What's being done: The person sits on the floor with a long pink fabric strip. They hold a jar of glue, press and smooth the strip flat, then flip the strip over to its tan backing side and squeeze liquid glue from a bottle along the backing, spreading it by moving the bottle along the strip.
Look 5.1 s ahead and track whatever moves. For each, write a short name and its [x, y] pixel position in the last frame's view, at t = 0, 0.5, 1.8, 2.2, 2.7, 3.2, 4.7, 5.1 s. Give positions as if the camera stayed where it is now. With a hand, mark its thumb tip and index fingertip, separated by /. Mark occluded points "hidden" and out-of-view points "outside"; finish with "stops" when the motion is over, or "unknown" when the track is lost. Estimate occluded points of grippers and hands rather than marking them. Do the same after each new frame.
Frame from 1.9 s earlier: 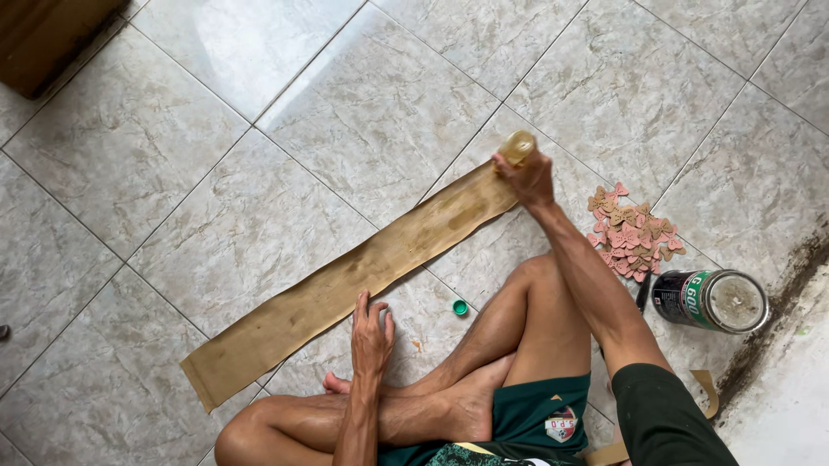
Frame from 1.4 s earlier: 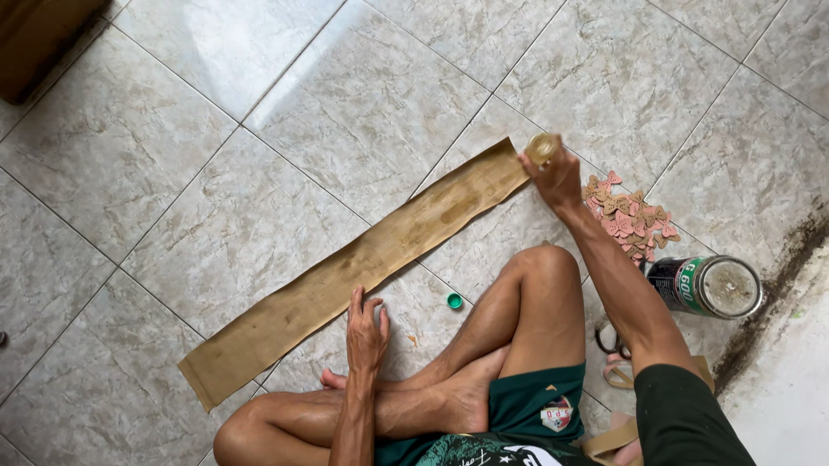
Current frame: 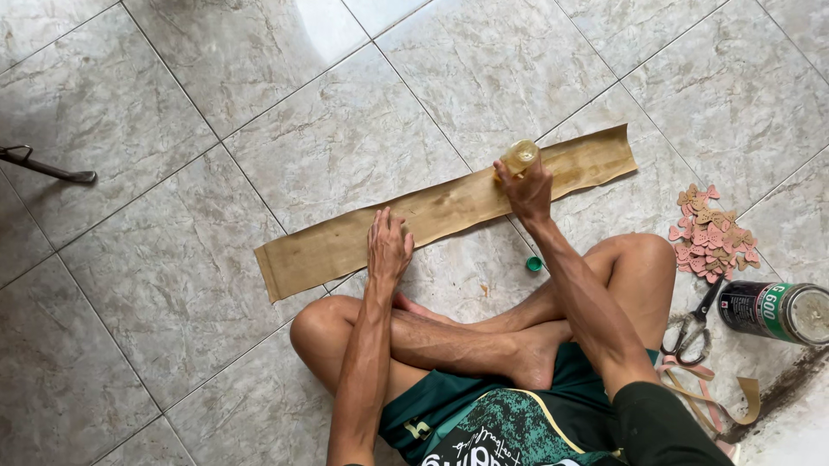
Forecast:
clear plastic bottle of yellow glue: [517, 160] [518, 174] [479, 176] [456, 200] [456, 207] [513, 195] [473, 199] [484, 195]
right hand: [491, 160]/[507, 152] [493, 172]/[508, 166] [454, 177]/[472, 165] [438, 202]/[453, 191] [437, 210]/[449, 200] [490, 191]/[504, 183] [452, 205]/[464, 198] [462, 196]/[482, 182]

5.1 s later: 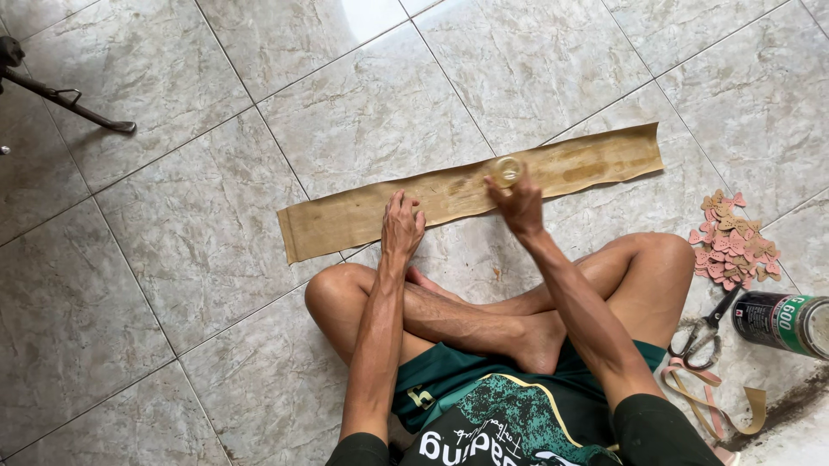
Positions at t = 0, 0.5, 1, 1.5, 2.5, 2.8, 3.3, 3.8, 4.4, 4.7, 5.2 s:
clear plastic bottle of yellow glue: [506, 175] [442, 183] [441, 161] [448, 159] [466, 177] [412, 189] [417, 196] [430, 189] [457, 192] [465, 190] [405, 179]
left hand: [421, 211]/[416, 199] [417, 210]/[410, 197] [410, 204]/[402, 194] [378, 205]/[368, 185] [395, 212]/[386, 188] [394, 211]/[386, 188] [394, 211]/[386, 189] [394, 212]/[386, 189] [398, 214]/[390, 193] [385, 221]/[376, 204] [376, 217]/[374, 208]
right hand: [484, 173]/[505, 162] [421, 192]/[432, 182] [418, 167]/[434, 156] [423, 163]/[440, 151] [440, 182]/[455, 173] [397, 196]/[411, 182] [403, 207]/[416, 192] [410, 197]/[426, 180] [434, 204]/[446, 193] [439, 201]/[454, 187] [389, 193]/[396, 178]

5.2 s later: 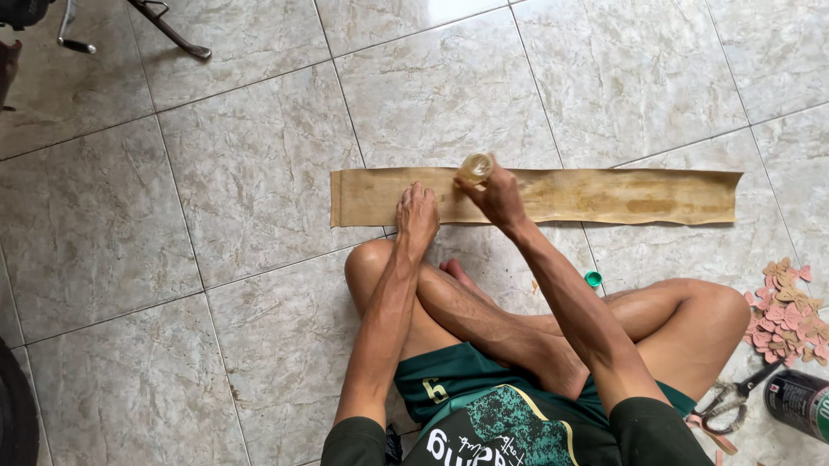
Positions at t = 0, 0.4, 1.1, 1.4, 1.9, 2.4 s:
clear plastic bottle of yellow glue: [475, 171] [458, 173] [471, 183] [451, 188] [480, 190] [487, 199]
left hand: [430, 202]/[430, 193] [423, 194]/[424, 189] [411, 201]/[411, 189] stops
right hand: [456, 182]/[466, 167] [439, 184]/[449, 172] [451, 190]/[461, 180] [434, 199]/[441, 189] [460, 201]/[475, 185] [466, 204]/[482, 189]

